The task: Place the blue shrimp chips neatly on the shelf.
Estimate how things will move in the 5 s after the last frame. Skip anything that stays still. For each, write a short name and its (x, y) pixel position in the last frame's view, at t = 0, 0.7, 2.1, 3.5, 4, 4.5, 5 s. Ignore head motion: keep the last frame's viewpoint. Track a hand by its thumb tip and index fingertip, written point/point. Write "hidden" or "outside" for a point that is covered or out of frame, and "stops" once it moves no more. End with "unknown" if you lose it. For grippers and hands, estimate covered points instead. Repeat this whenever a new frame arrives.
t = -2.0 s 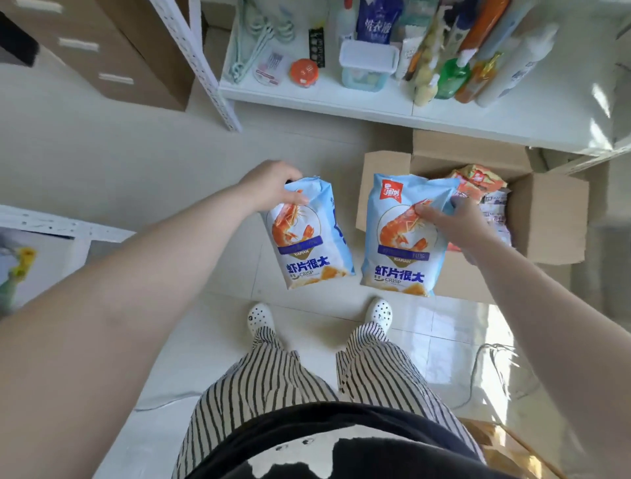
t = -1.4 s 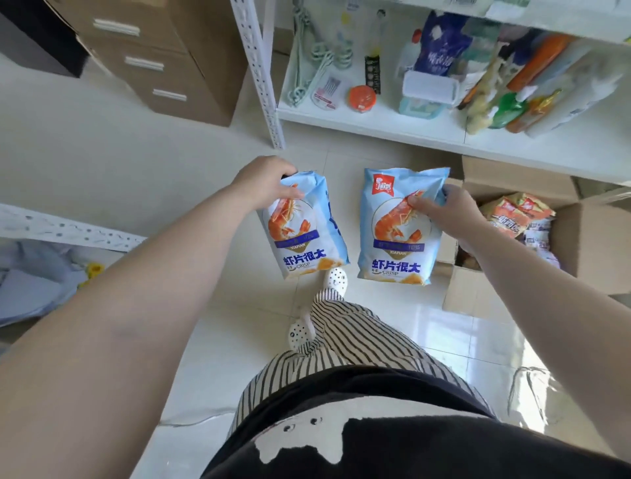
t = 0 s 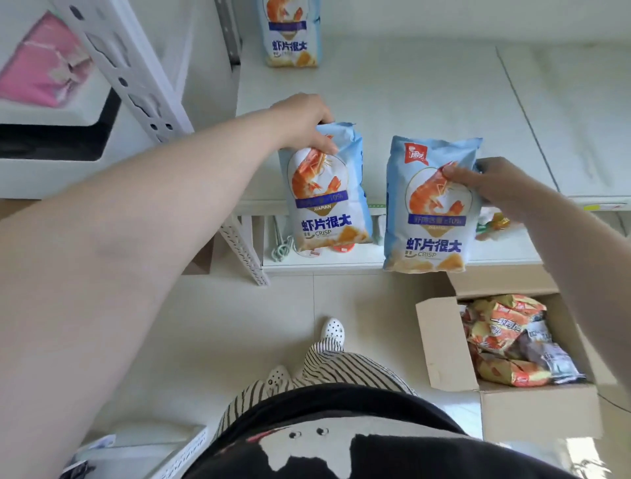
blue shrimp chips bag: (324, 188) (333, 143) (333, 67) (340, 57) (297, 8) outside outside
blue shrimp chips bag: (431, 204) (406, 166) (378, 128) (344, 146) (306, 98) (296, 64) (298, 55)
left hand: (337, 150)/(316, 142) (333, 91)/(305, 71) (341, 39)/(336, 52) (318, 99)/(323, 113) (267, 57)/(292, 67) (256, 32)/(285, 41) (250, 30)/(260, 28)
right hand: (438, 169)/(445, 183) (411, 102)/(422, 128) (380, 124)/(393, 107) (353, 169)/(357, 125) (306, 118)/(317, 76) (290, 87)/(303, 49) (293, 76)/(317, 30)

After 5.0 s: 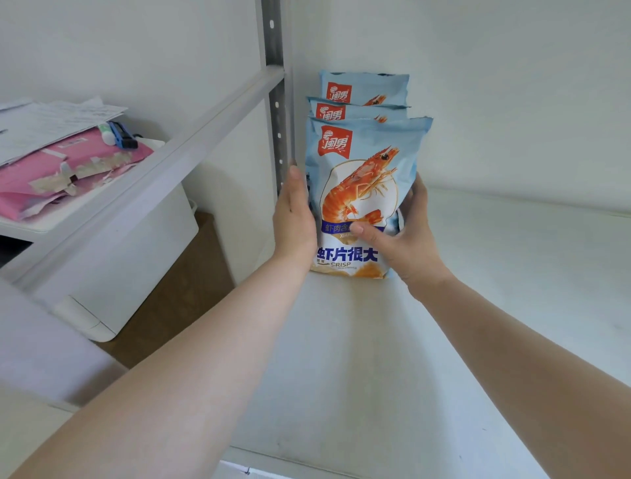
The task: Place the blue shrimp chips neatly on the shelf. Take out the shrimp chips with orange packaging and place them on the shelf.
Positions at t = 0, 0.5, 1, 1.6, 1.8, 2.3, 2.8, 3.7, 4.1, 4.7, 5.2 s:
blue shrimp chips bag: (359, 196) (359, 193) (369, 183) (367, 182) (369, 178) (366, 177) (356, 206) (356, 206) hidden hidden hidden
left hand: (298, 164)/(315, 163) (332, 153)/(318, 139) (306, 178)/(281, 167) (335, 215)/(323, 193) (334, 210)/(317, 189) (330, 211)/(301, 191) (304, 286)/(288, 261) unknown
right hand: (349, 229)/(395, 174) (361, 166)/(392, 154) (352, 228)/(405, 189) (341, 246)/(386, 205) (341, 245)/(384, 207) (346, 237)/(393, 204) (408, 319)/(446, 281) unknown

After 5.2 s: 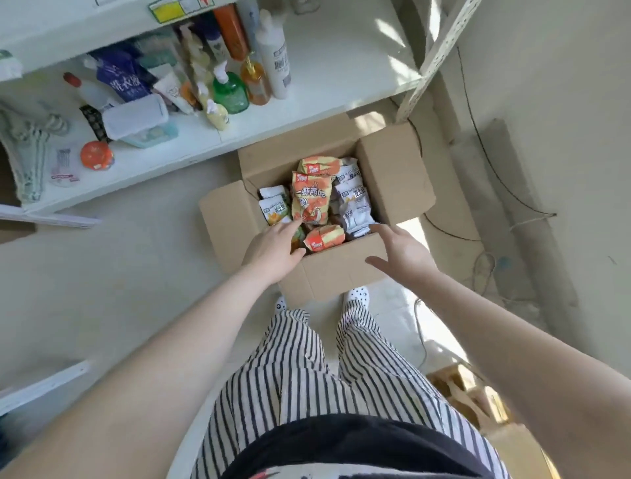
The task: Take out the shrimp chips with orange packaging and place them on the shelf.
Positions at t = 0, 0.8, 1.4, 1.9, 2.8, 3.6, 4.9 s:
orange shrimp chips bag: (312, 198) (312, 195) (315, 197) (289, 198) (250, 236) (50, 320) outside
orange shrimp chips bag: (320, 166) (319, 165) (318, 164) (323, 156) (314, 190) (124, 278) outside
left hand: (305, 245)/(300, 213) (312, 202)/(287, 188) (318, 199)/(298, 191) (294, 197)/(284, 194) (250, 220)/(243, 223) (8, 321)/(19, 323) outside
right hand: (367, 258)/(375, 223) (324, 173)/(338, 152) (318, 169)/(326, 157) (321, 149)/(338, 150) (299, 149)/(304, 167) (54, 273)/(136, 241) outside

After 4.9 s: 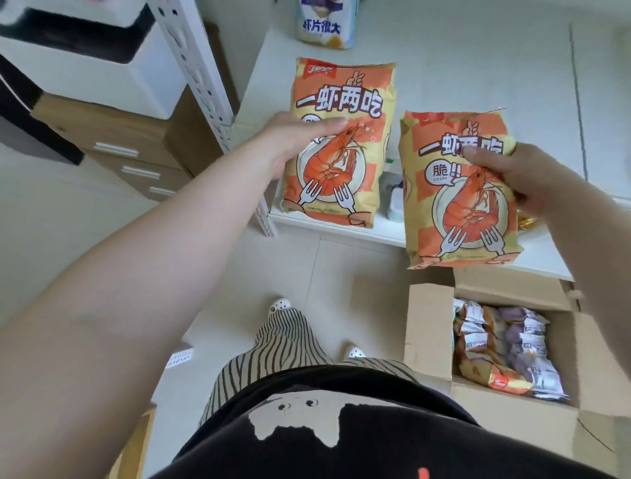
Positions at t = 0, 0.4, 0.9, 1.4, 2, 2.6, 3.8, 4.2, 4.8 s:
orange shrimp chips bag: (337, 143) (348, 90) (381, 66) (383, 68) (420, 4) outside outside outside outside
orange shrimp chips bag: (459, 190) (460, 140) (478, 86) (458, 96) (499, 48) (432, 46) (436, 47) (442, 38) (436, 28)
left hand: (353, 119)/(333, 127) (367, 69)/(348, 81) (400, 35)/(373, 61) (393, 55)/(367, 61) outside outside outside outside outside
right hand: (457, 151)/(456, 160) (464, 96)/(467, 119) (482, 46)/(486, 74) (464, 72)/(470, 88) (506, 41)/(508, 55) (431, 41)/(461, 24) (424, 76)/(465, 37) (428, 67)/(464, 33) (423, 71)/(450, 34)

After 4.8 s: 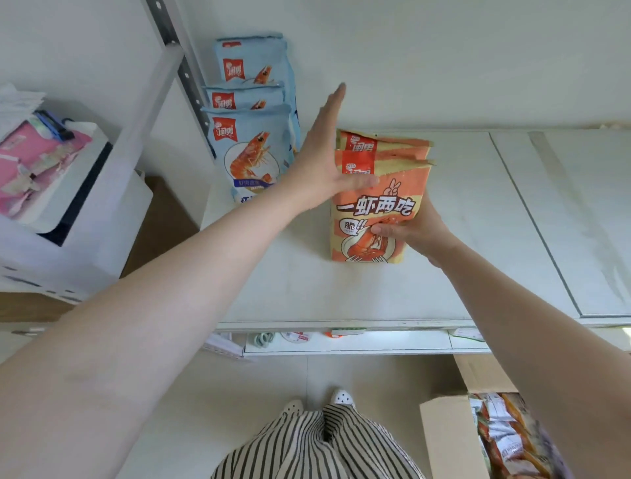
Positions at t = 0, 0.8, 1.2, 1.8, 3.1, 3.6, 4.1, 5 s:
blue shrimp chips bag: (246, 98) (246, 98) (246, 98) (246, 98) (246, 98) (246, 98) (246, 98) (262, 174)
blue shrimp chips bag: (251, 156) (251, 156) (251, 156) (251, 156) (251, 156) (251, 156) (251, 156) (252, 245)
orange shrimp chips bag: (386, 146) (388, 114) (364, 87) (351, 49) (345, 45) (321, 47) stops
orange shrimp chips bag: (377, 207) (367, 178) (344, 149) (329, 114) (328, 109) stops
left hand: (382, 181)/(341, 92) (366, 164)/(371, 112) unknown
right hand: (374, 237)/(390, 193) (351, 221)/(386, 172) (336, 197)/(366, 145) (326, 159)/(351, 111) (329, 142)/(369, 110) (333, 146)/(375, 118) (295, 287)/(311, 238) (257, 263)/(286, 254)

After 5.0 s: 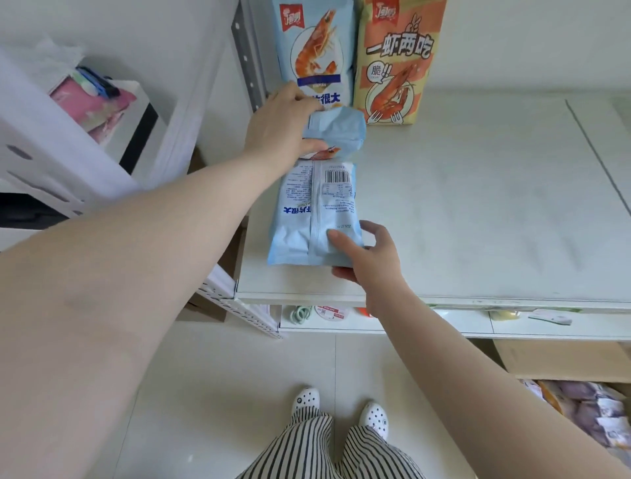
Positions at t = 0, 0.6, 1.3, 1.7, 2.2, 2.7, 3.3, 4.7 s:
blue shrimp chips bag: (330, 133) (342, 75) (321, 45) (311, 39) (305, 41) (305, 45) (301, 52) (310, 39)
blue shrimp chips bag: (315, 212) (327, 144) (330, 126) (323, 116) (322, 110) (326, 109) (318, 106) (316, 116)
left hand: (326, 143)/(319, 104) (367, 39)/(347, 49) (319, 96)/(306, 95) (299, 87)/(304, 89) (297, 82)/(292, 83) (303, 81)/(304, 85) (302, 116)/(301, 113) (315, 206)/(298, 192)
right hand: (332, 230)/(356, 223) (353, 94)/(350, 111) (336, 99)/(351, 88) (327, 95)/(336, 85) (339, 78)/(348, 73) (346, 61)/(334, 80) (317, 127)/(332, 113) (387, 203)/(404, 178)

